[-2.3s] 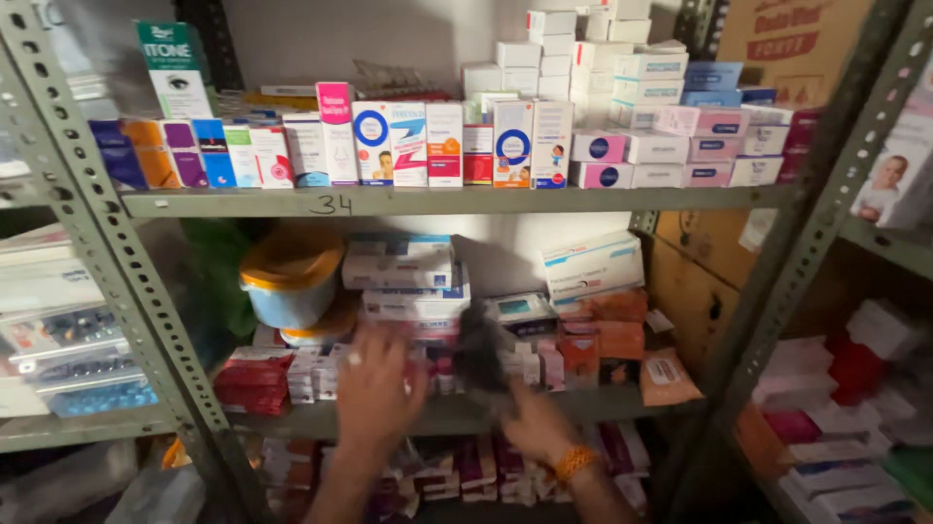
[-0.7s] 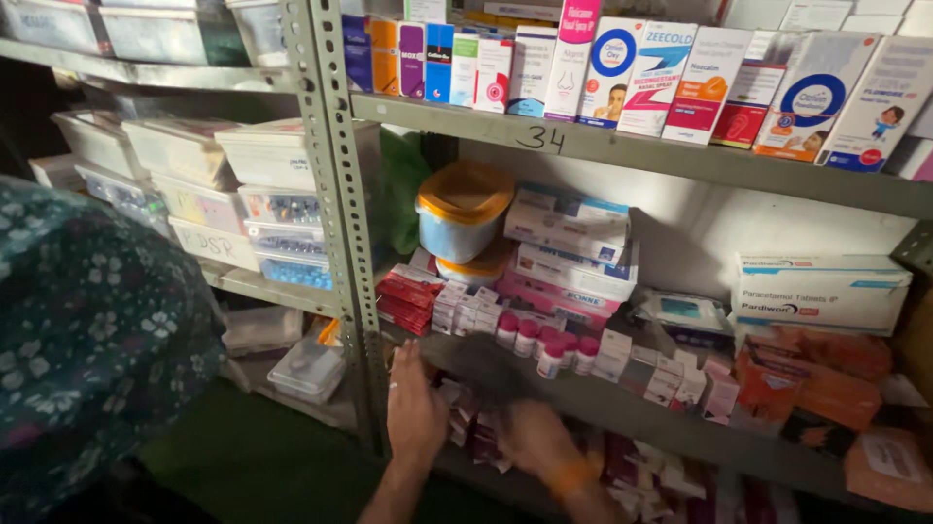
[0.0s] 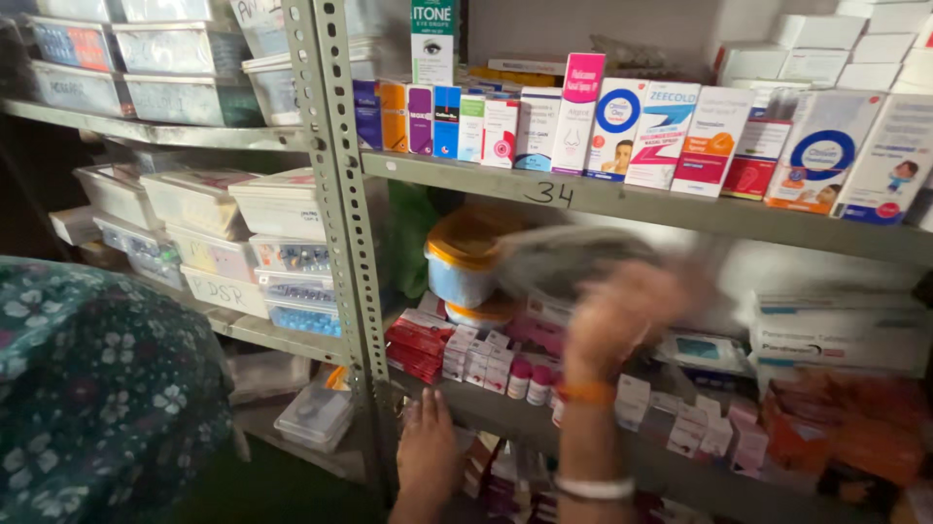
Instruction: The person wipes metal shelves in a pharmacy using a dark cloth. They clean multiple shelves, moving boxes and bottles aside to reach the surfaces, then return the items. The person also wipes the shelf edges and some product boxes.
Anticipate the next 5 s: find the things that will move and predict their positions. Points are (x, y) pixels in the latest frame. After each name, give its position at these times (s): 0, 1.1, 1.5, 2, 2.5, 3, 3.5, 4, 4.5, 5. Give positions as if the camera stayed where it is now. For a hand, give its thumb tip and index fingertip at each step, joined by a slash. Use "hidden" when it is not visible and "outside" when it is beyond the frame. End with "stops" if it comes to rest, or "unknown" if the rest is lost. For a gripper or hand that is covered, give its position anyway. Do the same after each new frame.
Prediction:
dark grey cloth: (561, 262) (793, 318) (656, 266) (617, 297) (708, 410) outside outside (906, 517) outside outside
left hand: (462, 447)/(433, 393) (451, 440)/(435, 391) (456, 447)/(435, 393) (441, 449)/(434, 399) (640, 483)/(625, 472) (685, 501)/(677, 486) (683, 501)/(671, 493) (694, 504)/(695, 493) (695, 509)/(700, 486) outside/(688, 486)
right hand: (596, 280)/(602, 265) (645, 274)/(679, 269) (661, 275)/(684, 258) (653, 316)/(654, 294) (757, 420)/(779, 405) outside outside outside outside (908, 461)/outside

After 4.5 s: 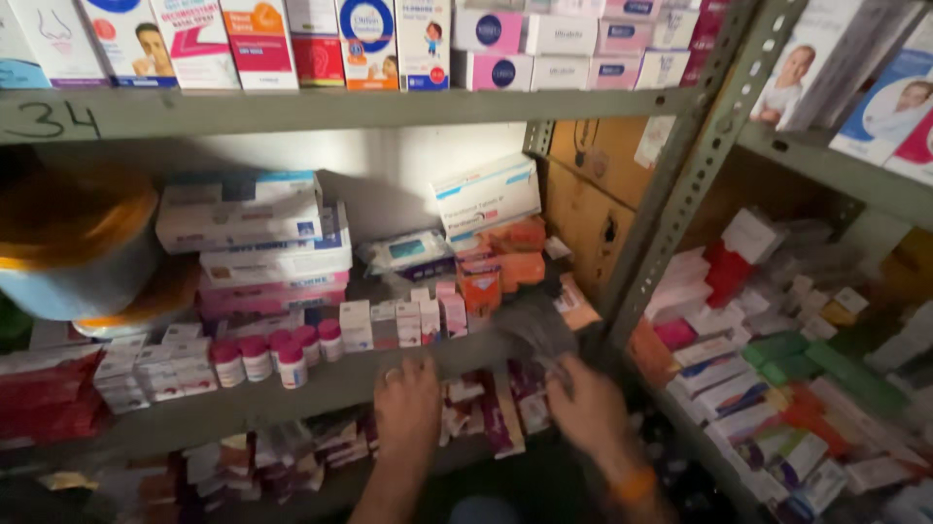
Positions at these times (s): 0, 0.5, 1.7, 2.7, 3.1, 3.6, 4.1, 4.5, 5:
dark grey cloth: (536, 329) (463, 396) (435, 437) (447, 454) (440, 462) (434, 468) (445, 468) (463, 463) (474, 415)
orange and black product box: (522, 277) (522, 277) (452, 388) (491, 378) (489, 382) (479, 384) (406, 395) (385, 404) (419, 417)
left hand: (425, 382)/(424, 362) (443, 410)/(416, 367) (398, 370)/(458, 352) (451, 399)/(437, 351) (450, 411)/(429, 349) (442, 411)/(421, 347) (412, 421)/(403, 390) (389, 432)/(379, 401) (428, 454)/(397, 417)
right hand: (543, 378)/(548, 364) (529, 274)/(545, 244) (423, 474)/(470, 340) (525, 402)/(492, 379) (514, 402)/(477, 378) (511, 402)/(477, 381) (454, 448)/(463, 396) (476, 458)/(501, 411) (476, 428)/(488, 392)

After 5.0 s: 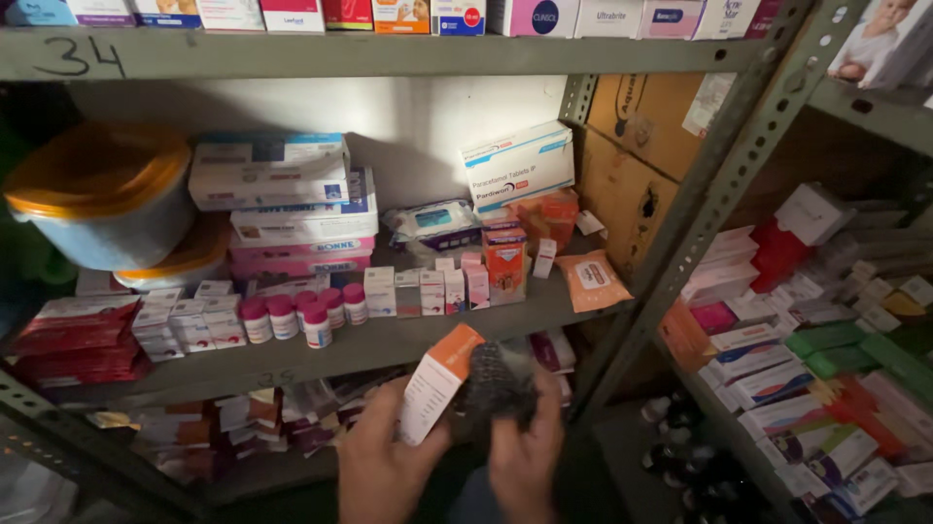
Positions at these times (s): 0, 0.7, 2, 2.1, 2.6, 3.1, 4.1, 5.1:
dark grey cloth: (496, 386) (499, 446) (621, 290) (819, 303) (625, 108) (579, 254) (592, 332) (892, 375)
orange and black product box: (440, 384) (452, 424) (427, 400) (422, 399) (396, 409) (417, 378) (474, 392) (644, 405)
left hand: (447, 421)/(418, 382) (441, 437)/(444, 394) (421, 412)/(420, 381) (417, 415)/(414, 380) (389, 421)/(381, 390) (416, 408)/(407, 372) (462, 398)/(467, 372) (624, 396)/(629, 383)
right hand: (497, 399)/(511, 364) (492, 389)/(471, 367) (658, 314)/(661, 302) (701, 330)/(712, 301) (583, 138)/(598, 119) (595, 261)/(607, 241) (617, 354)/(638, 362) (888, 369)/outside

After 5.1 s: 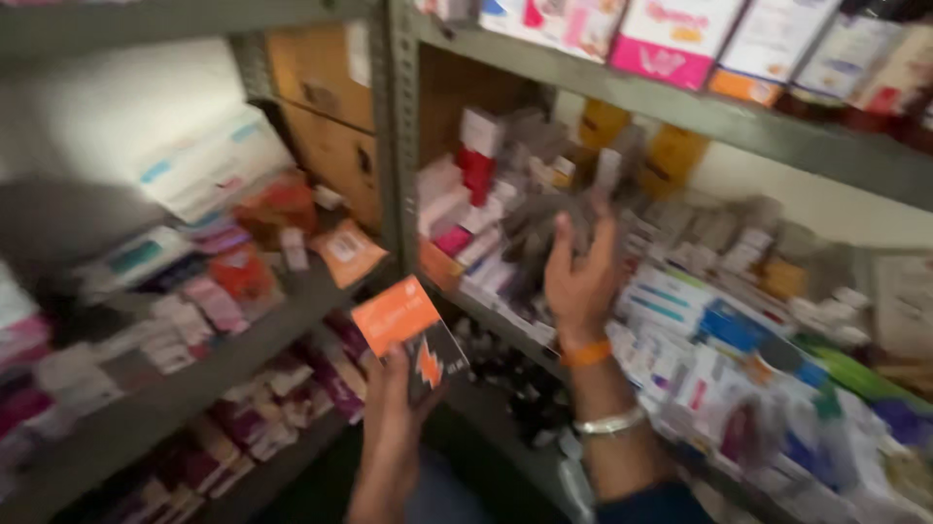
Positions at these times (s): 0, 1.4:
orange and black product box: (411, 339) (468, 299)
left hand: (388, 342)/(397, 327) (452, 299)/(465, 283)
right hand: (545, 231)/(575, 207) (569, 251)/(576, 219)

